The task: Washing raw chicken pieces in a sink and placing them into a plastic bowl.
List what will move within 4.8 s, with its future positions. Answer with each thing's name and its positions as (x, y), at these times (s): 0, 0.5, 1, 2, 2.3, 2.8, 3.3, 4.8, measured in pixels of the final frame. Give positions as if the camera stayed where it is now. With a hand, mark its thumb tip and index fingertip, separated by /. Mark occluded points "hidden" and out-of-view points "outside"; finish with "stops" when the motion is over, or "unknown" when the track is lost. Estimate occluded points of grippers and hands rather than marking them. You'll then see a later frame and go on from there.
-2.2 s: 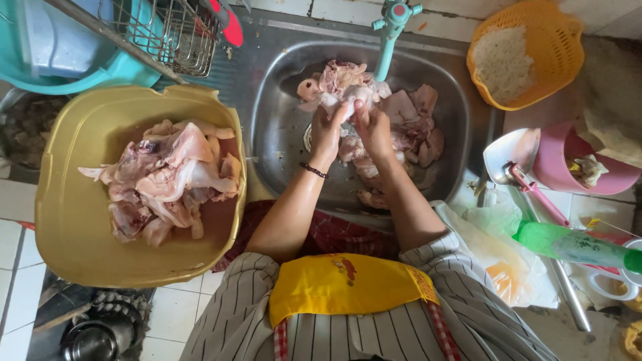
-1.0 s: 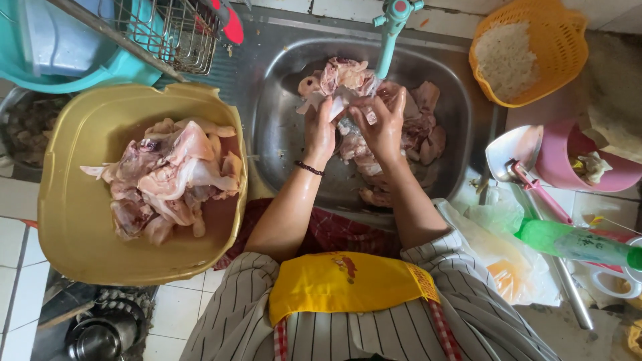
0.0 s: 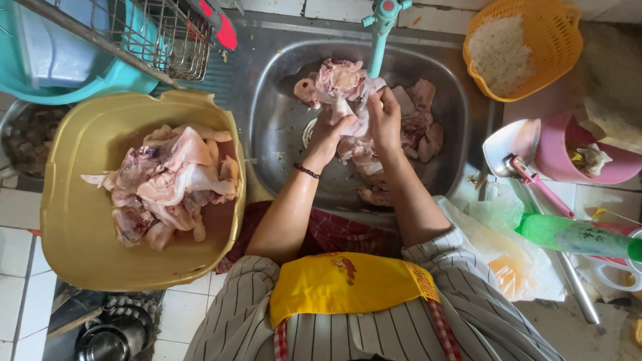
raw chicken wing: (351, 112) (351, 118) (347, 114) (347, 124) (345, 126) (349, 127) (341, 117) (346, 115)
left hand: (365, 115)/(347, 104) (349, 107)/(344, 117) (351, 108)/(337, 116) (354, 138)/(345, 129) (361, 148)/(356, 132) (354, 135)/(346, 112) (336, 99)/(341, 114) (327, 96)/(347, 107)
right hand: (371, 92)/(369, 103) (376, 85)/(365, 101) (357, 104)/(363, 94) (361, 104)/(359, 98) (343, 118)/(348, 116) (365, 107)/(366, 110) (330, 129)/(340, 90) (344, 110)/(358, 97)

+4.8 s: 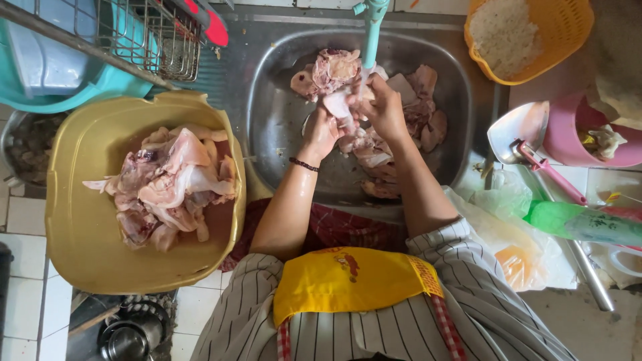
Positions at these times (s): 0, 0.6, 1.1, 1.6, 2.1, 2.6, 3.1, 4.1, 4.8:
raw chicken wing: (343, 106) (356, 110) (341, 107) (337, 110) (356, 114) (338, 110) (300, 88) (187, 168) (187, 168)
raw chicken thigh with pale skin: (402, 88) (402, 88) (402, 88) (402, 88) (402, 88) (402, 88) (389, 88) (352, 97) (361, 90)
left hand: (322, 87)/(344, 98) (355, 108)/(356, 121) (330, 98)/(328, 104) (318, 93)/(312, 96) (356, 108)/(349, 133) (342, 115)/(338, 116) (303, 90)/(314, 94) (328, 76)/(336, 74) (357, 85)/(344, 78)
right hand: (340, 101)/(353, 87) (348, 98)/(361, 92) (335, 115)/(343, 116) (347, 102)/(351, 120) (373, 75)/(370, 85) (359, 77)/(353, 94) (379, 84)/(383, 70) (383, 68)/(365, 83) (370, 72)/(369, 80)

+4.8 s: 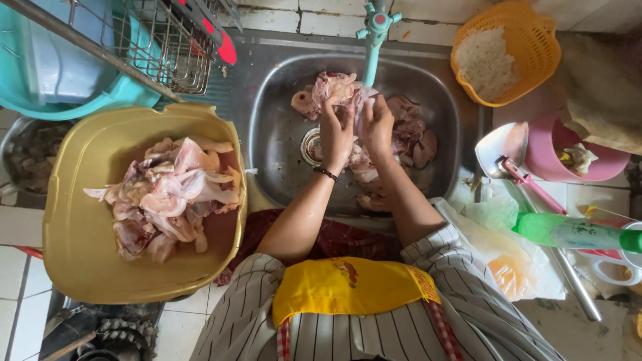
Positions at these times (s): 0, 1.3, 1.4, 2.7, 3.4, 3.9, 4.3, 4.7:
raw chicken thigh with pale skin: (358, 113) (354, 119) (353, 113) (359, 126) (366, 118) (371, 114) (368, 114) (350, 128)
left hand: (353, 108)/(341, 102) (357, 113)/(356, 109) (350, 114)/(350, 108) (352, 114)/(351, 123) (363, 118)/(363, 117) (366, 122)/(362, 120) (358, 113)/(354, 115) (346, 109)/(345, 113)
right hand: (365, 97)/(364, 104) (381, 90)/(362, 101) (353, 99)/(351, 107) (366, 95)/(359, 105) (377, 91)/(367, 101) (382, 94)/(366, 97) (383, 96)/(368, 100) (361, 97)/(355, 93)

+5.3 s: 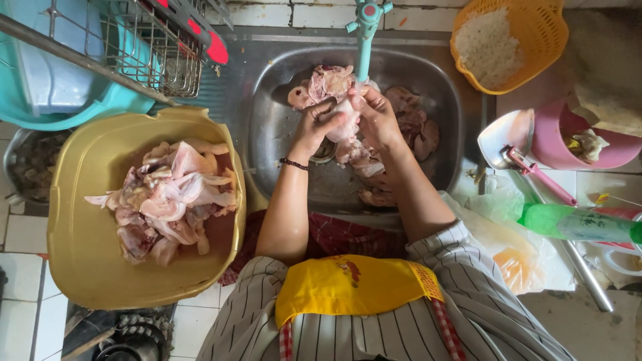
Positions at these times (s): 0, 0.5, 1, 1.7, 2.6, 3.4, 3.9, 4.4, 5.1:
left hand: (350, 116)/(339, 122) (345, 121)/(342, 119) (333, 107)/(331, 121) (331, 106)/(328, 123) (338, 109)/(337, 115) (334, 114)/(340, 106) (336, 105)/(340, 97) (347, 101)/(365, 109) (339, 123)/(351, 110)
right hand: (351, 97)/(350, 94) (349, 97)/(350, 90) (334, 111)/(343, 100) (331, 116)/(350, 111) (353, 96)/(351, 94) (329, 113)/(336, 116) (364, 91)/(355, 89) (355, 96)/(358, 104) (370, 83)/(365, 97)

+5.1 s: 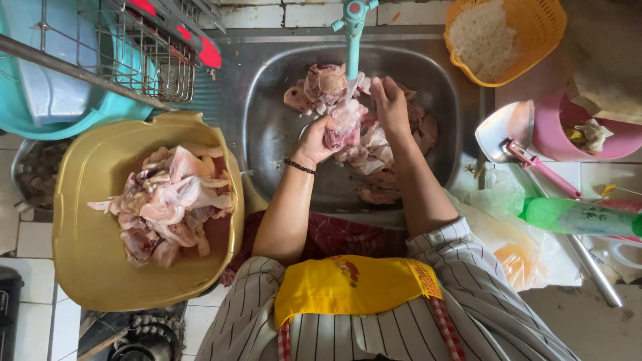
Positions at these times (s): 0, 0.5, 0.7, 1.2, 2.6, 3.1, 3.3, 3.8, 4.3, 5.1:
raw chicken thigh with pale skin: (345, 122) (334, 105) (309, 94) hidden (218, 162) stops
small pink raw chicken piece: (347, 151) (347, 151) (347, 151) (329, 121) (350, 89) (342, 102) (338, 105) (337, 108) (341, 107) (354, 109)
left hand: (341, 122)/(352, 108) (338, 115)/(336, 88) (307, 85)/(304, 79) (156, 136)/(94, 161) (350, 99)/(347, 97) (345, 108)/(340, 94) (335, 104)/(334, 92) (333, 99)/(337, 99) (342, 102)/(349, 102) (353, 107)/(352, 114)
right hand: (372, 80)/(367, 95) (323, 109)/(343, 103) (326, 123)/(334, 118) (340, 101)/(332, 107) (355, 87)/(351, 88) (365, 78)/(356, 90) (358, 83)/(356, 92) (360, 83)/(356, 88) (367, 81)/(357, 96) (381, 77)/(371, 100)

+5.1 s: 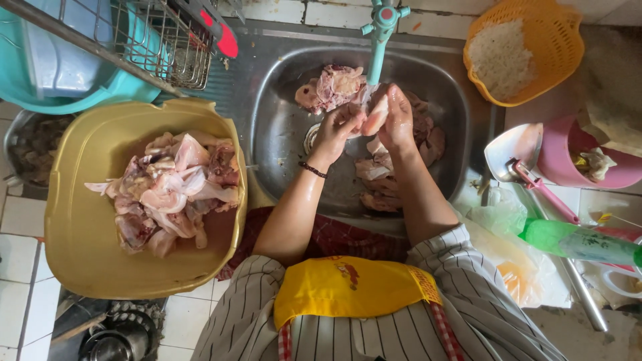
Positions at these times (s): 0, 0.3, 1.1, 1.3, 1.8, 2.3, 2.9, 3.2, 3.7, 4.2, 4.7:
small pink raw chicken piece: (374, 116) (372, 119) (381, 115) (397, 110) (352, 116) (357, 115) (356, 122) (357, 122) (359, 123) (362, 123) (358, 131)
left hand: (364, 113)/(362, 120) (372, 120)/(368, 118) (360, 110)/(363, 107) (363, 117)/(363, 113) (343, 103)/(340, 89) (358, 123)/(356, 99) (361, 113)/(359, 113) (351, 112)/(356, 117) (360, 111)/(359, 113) stops
right hand: (394, 85)/(382, 107) (383, 86)/(378, 103) (411, 92)/(396, 102) (427, 87)/(405, 107) (358, 98)/(357, 103) (364, 100)/(366, 97) (357, 101)/(361, 98) (366, 95)/(369, 91) (371, 92)/(373, 85) (374, 89)/(377, 83) (369, 92)/(370, 90)

